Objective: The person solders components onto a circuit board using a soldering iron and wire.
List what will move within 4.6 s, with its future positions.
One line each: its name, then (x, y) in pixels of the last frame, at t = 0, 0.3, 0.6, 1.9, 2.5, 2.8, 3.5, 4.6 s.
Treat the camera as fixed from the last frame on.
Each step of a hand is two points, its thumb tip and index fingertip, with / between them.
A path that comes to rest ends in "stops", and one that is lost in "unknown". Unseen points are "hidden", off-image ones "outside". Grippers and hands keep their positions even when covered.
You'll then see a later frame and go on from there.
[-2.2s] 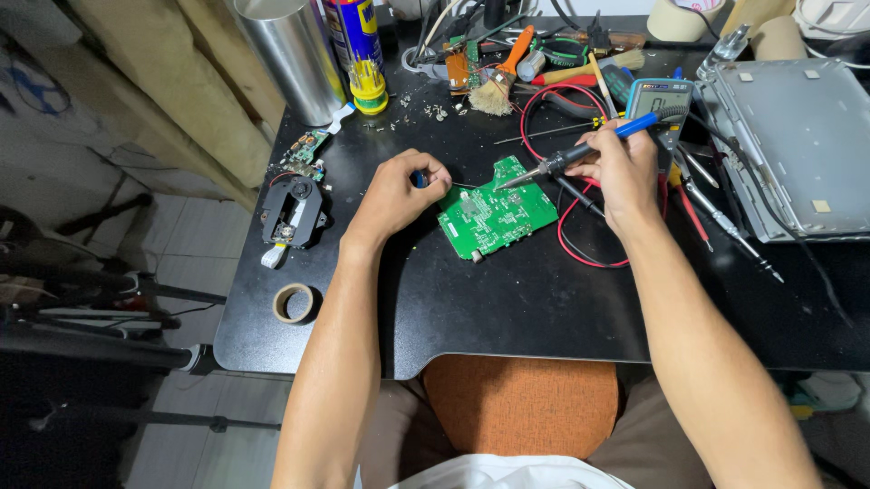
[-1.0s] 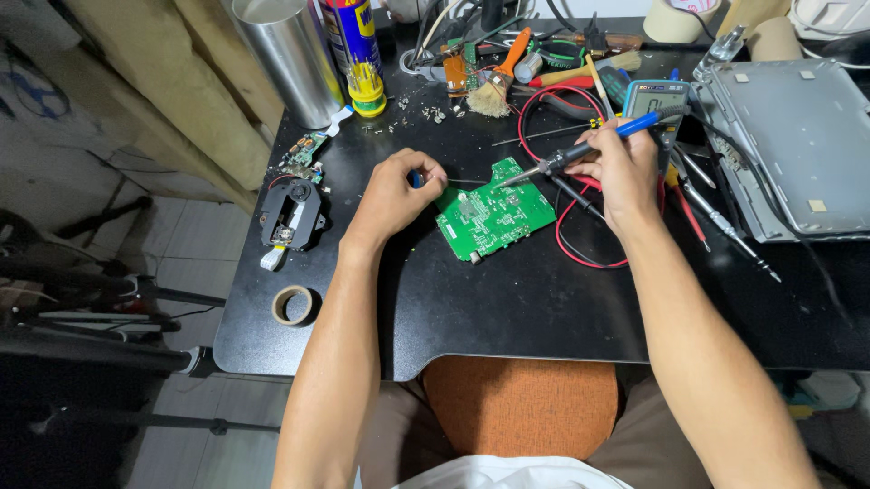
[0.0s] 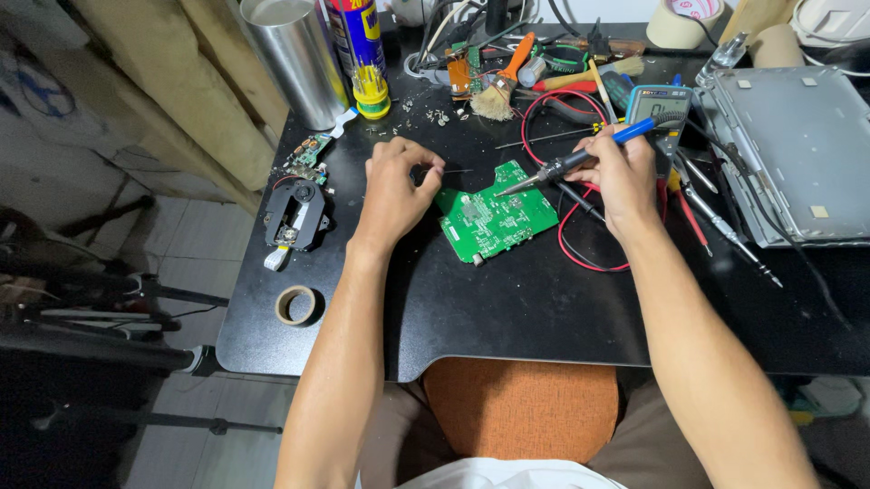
green circuit board: (496, 216) (496, 216) (500, 218) (503, 209) (508, 220) (510, 219) (512, 204) (521, 181)
blue-handled soldering iron: (576, 158) (577, 158) (577, 156) (590, 118) (616, 110) (628, 107) (767, 93) (587, 117)
left hand: (436, 173)/(437, 167) (453, 185)/(454, 179) (466, 202)/(463, 187) (483, 199)/(467, 190) (482, 209)/(474, 203) (482, 202)/(477, 199) (480, 185)/(474, 184) (483, 177)/(507, 167)
right hand: (597, 137)/(594, 140) (596, 139)/(594, 139) (600, 137)/(600, 136) (626, 112)/(609, 108) (654, 103)/(637, 99) (674, 102)/(655, 100) (820, 103)/(786, 92) (618, 117)/(600, 110)

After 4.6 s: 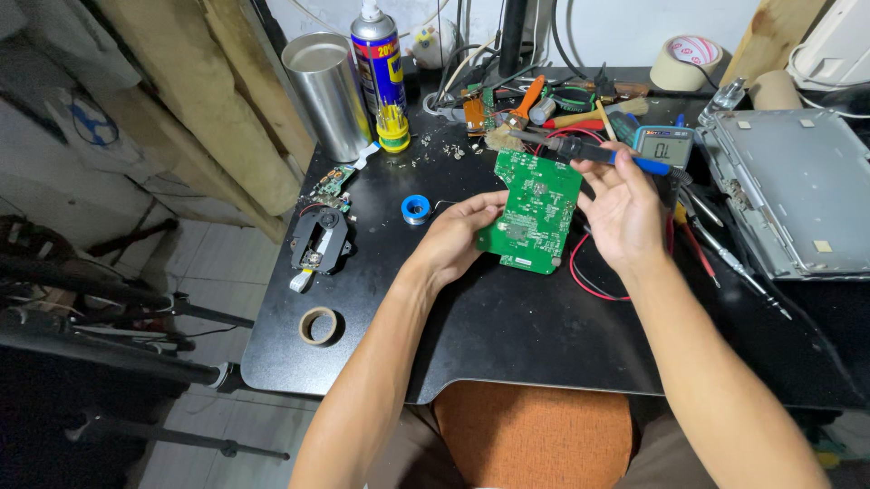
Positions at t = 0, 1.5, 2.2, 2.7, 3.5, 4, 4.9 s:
green circuit board: (533, 212) (516, 203) (506, 197) (504, 196) (506, 197) (505, 197) (506, 210)
blue-handled soldering iron: (595, 153) (604, 151) (590, 171) (587, 173) (588, 173) (587, 174) (613, 136)
left hand: (496, 207)/(520, 198) (497, 196)/(505, 187) (486, 188)/(493, 179) (484, 188)/(489, 181) (485, 188)/(490, 182) (486, 189)/(492, 184) (479, 199)/(488, 181)
right hand: (626, 155)/(608, 147) (645, 150)/(628, 150) (621, 168)/(608, 164) (621, 167)/(606, 162) (620, 167)/(606, 162) (619, 169)/(605, 164) (649, 146)/(633, 135)

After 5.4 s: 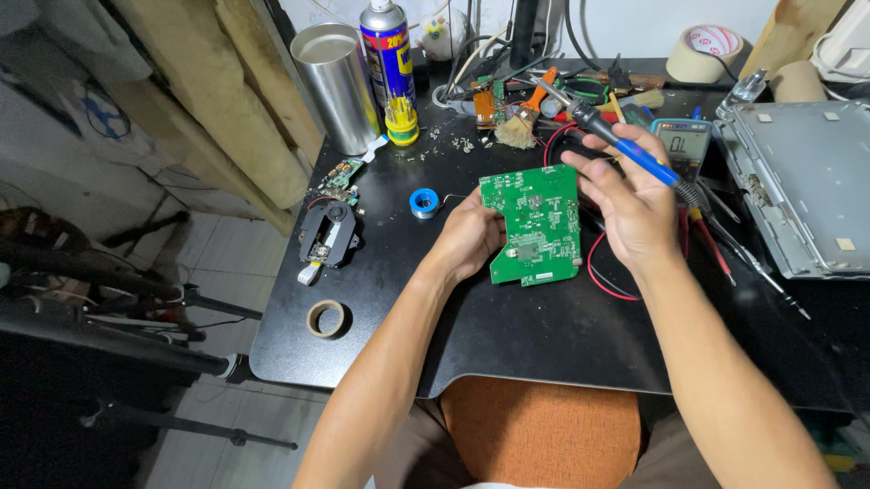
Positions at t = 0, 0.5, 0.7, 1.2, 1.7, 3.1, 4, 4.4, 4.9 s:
green circuit board: (534, 225) (541, 225) (543, 225) (545, 224) (550, 222) (526, 226) (524, 225) (527, 222) (514, 220)
blue-handled soldering iron: (612, 137) (614, 136) (613, 136) (614, 136) (623, 131) (533, 95) (535, 95) (618, 115) (610, 129)
left hand: (504, 206)/(518, 185) (472, 172)/(475, 169) (475, 168)/(473, 164) (485, 175)/(483, 171) (487, 216)/(489, 207) (498, 181)/(504, 175) (490, 173)/(496, 168) (489, 172)/(498, 171) (481, 171)/(489, 168)
right hand: (602, 165)/(617, 128) (584, 178)/(615, 130) (584, 178)/(616, 132) (587, 177)/(617, 131) (593, 174)/(626, 129) (540, 115)/(539, 83) (559, 98)/(543, 84) (647, 99)/(622, 104) (627, 122)/(615, 117)

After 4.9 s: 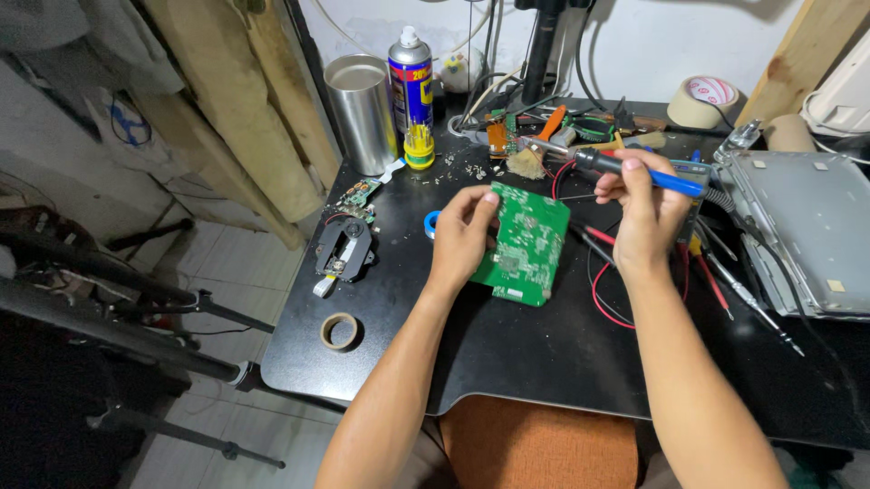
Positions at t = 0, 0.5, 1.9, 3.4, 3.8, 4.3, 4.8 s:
green circuit board: (523, 244) (512, 212) (515, 213) (510, 214) (514, 214) stops
blue-handled soldering iron: (616, 166) (590, 183) (622, 177) (616, 183) (626, 178) (630, 176) (629, 169)
left hand: (495, 197)/(501, 195) (473, 188)/(472, 179) (474, 188)/(475, 179) (470, 187)/(471, 177) (466, 188)/(470, 180) (465, 187)/(470, 183) (460, 184)/(466, 181)
right hand: (632, 161)/(621, 155) (589, 180)/(585, 171) (631, 165)/(623, 169) (628, 165)/(618, 177) (644, 159)/(628, 175) (661, 152)/(646, 173) (670, 147)/(635, 166)

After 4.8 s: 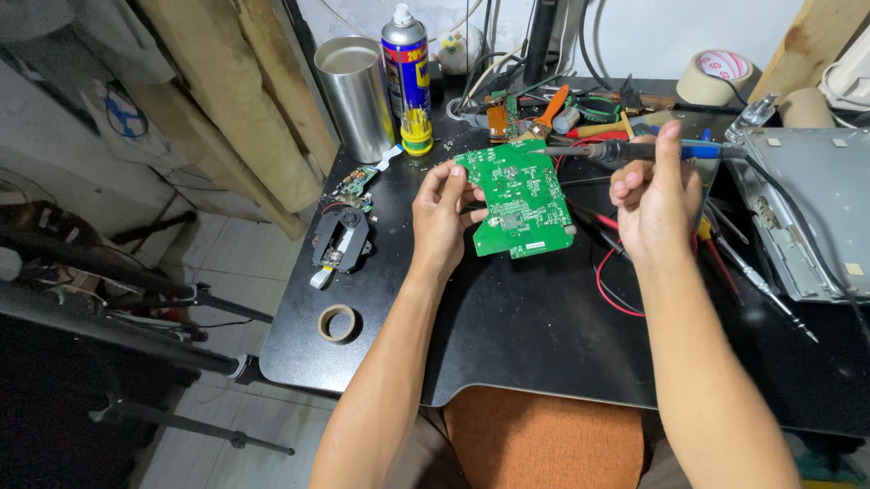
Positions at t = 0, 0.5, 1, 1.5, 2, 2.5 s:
blue-handled soldering iron: (633, 151) (617, 152) (617, 154) (620, 152) (625, 170) (618, 175)
right hand: (677, 126)/(640, 148) (631, 137)/(621, 144) (629, 137)/(617, 145) (635, 143)/(626, 145) (631, 156)/(627, 165) (623, 165)/(622, 173)

